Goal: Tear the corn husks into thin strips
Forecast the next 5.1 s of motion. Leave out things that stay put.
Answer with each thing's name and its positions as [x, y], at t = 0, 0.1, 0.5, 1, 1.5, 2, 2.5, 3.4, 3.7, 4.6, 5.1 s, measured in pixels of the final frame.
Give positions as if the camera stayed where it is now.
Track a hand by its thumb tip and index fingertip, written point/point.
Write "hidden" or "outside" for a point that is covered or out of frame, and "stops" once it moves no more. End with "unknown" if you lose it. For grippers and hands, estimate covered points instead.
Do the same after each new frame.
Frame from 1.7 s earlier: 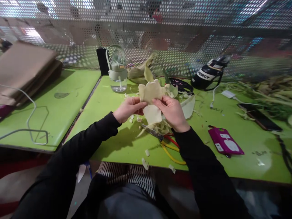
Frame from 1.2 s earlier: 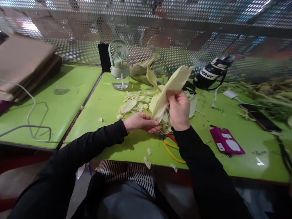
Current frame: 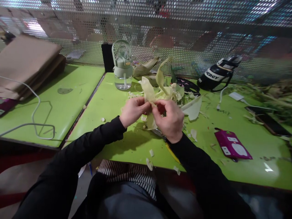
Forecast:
pale green corn husk: [150, 96] [148, 96] [146, 92] [152, 98] [157, 97] [157, 105] [163, 107] [156, 103] [153, 94] [137, 88] [130, 88]
left hand: [155, 103]/[152, 108] [155, 101]/[152, 106] [153, 102]/[150, 109] [153, 106]/[156, 108] [154, 104]/[152, 108] [158, 119]/[153, 121] [162, 128]/[150, 127] [152, 101]/[150, 104] [155, 98]/[152, 98] [131, 78]/[137, 70] [121, 75]/[125, 68]
right hand: [154, 106]/[152, 103] [152, 105]/[150, 102] [152, 105]/[147, 95] [150, 102]/[155, 101] [157, 98]/[156, 99] [157, 99]/[159, 99] [178, 89]/[177, 97] [173, 89]/[162, 98] [144, 113]/[149, 110] [144, 114]/[149, 118] [148, 111]/[150, 114]

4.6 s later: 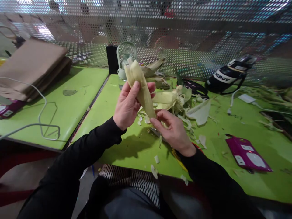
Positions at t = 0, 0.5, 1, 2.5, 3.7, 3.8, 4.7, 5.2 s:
pale green corn husk: [142, 91] [135, 91] [126, 88] [125, 91] [135, 126] [143, 129] [118, 131] [145, 140]
left hand: [136, 81]/[143, 73] [125, 78]/[130, 70] [112, 68]/[115, 61] [115, 67]/[122, 59] [132, 132]/[133, 121] [144, 133]/[142, 132] [147, 139]/[144, 141] [142, 137]/[139, 139]
right hand: [150, 118]/[154, 123] [153, 116]/[155, 119] [153, 116]/[157, 120] [146, 124]/[146, 117] [151, 133]/[147, 132] [154, 136]/[149, 134] [160, 145]/[160, 148] [157, 145]/[160, 147]

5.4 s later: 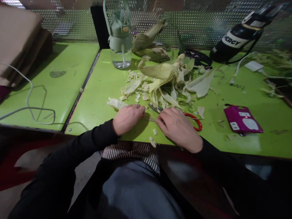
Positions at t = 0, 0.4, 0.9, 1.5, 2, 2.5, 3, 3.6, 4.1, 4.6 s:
pale green corn husk: [145, 117] [142, 116] [140, 115] [145, 117] [146, 111] [153, 95] [149, 93] [143, 82] [153, 89] [156, 83]
left hand: [141, 112]/[140, 114] [139, 110]/[137, 109] [135, 112]/[135, 110] [140, 112]/[141, 115] [133, 105]/[131, 101] [146, 86]/[148, 87] [143, 77]/[139, 82] [152, 80]/[149, 75] [156, 85]/[155, 78] [153, 91]/[154, 88]
right hand: [157, 117]/[160, 121] [156, 118]/[159, 122] [157, 119]/[158, 122] [147, 120]/[158, 129] [157, 121]/[166, 130] [154, 111]/[162, 122] [149, 111]/[154, 121] [152, 96]/[155, 101] [150, 83]/[157, 92] [156, 86]/[157, 88]

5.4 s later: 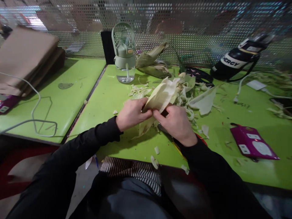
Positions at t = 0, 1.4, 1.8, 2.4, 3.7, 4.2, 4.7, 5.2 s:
pale green corn husk: [157, 101] [124, 72] [144, 101] [152, 102] [154, 100] [153, 98] [141, 90] [139, 89]
left hand: [149, 110]/[146, 110] [128, 81]/[128, 84] [151, 95]/[153, 101] [147, 95]/[154, 107] [155, 101]/[156, 106] [152, 100]/[160, 101] [140, 87]/[148, 83] [138, 85]/[146, 82]

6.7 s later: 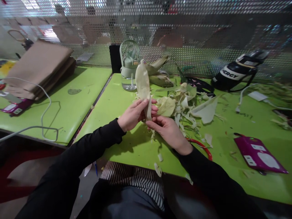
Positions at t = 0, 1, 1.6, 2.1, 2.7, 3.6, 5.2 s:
pale green corn husk: [144, 92] [137, 103] [155, 117] [155, 118] [153, 119] [154, 123] [106, 70]
left hand: [148, 99]/[155, 102] [137, 87]/[140, 86] [159, 107]/[156, 107] [155, 113]/[150, 115] [152, 115]/[147, 117] [154, 114]/[152, 115] [133, 78]/[136, 81]
right hand: [144, 121]/[149, 127] [145, 120]/[146, 122] [152, 112]/[156, 119] [157, 113]/[158, 115] [156, 115]/[161, 119] [154, 114]/[157, 116] [176, 97]/[180, 100]

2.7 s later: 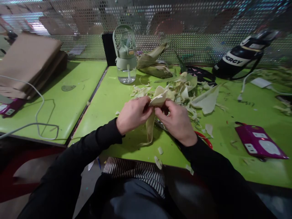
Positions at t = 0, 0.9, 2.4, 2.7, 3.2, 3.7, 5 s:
pale green corn husk: [152, 111] [153, 116] [97, 60] [150, 100] [153, 107] [154, 112] [142, 87]
left hand: [150, 107]/[145, 110] [153, 107]/[150, 108] [129, 68]/[133, 71] [155, 91]/[149, 94] [155, 99]/[150, 100] [156, 106]/[153, 106] [134, 79]/[133, 81]
right hand: [155, 107]/[160, 112] [153, 106]/[156, 109] [177, 87]/[180, 90] [153, 104]/[155, 104] [151, 101]/[157, 95] [151, 103]/[159, 98] [150, 105]/[149, 113]

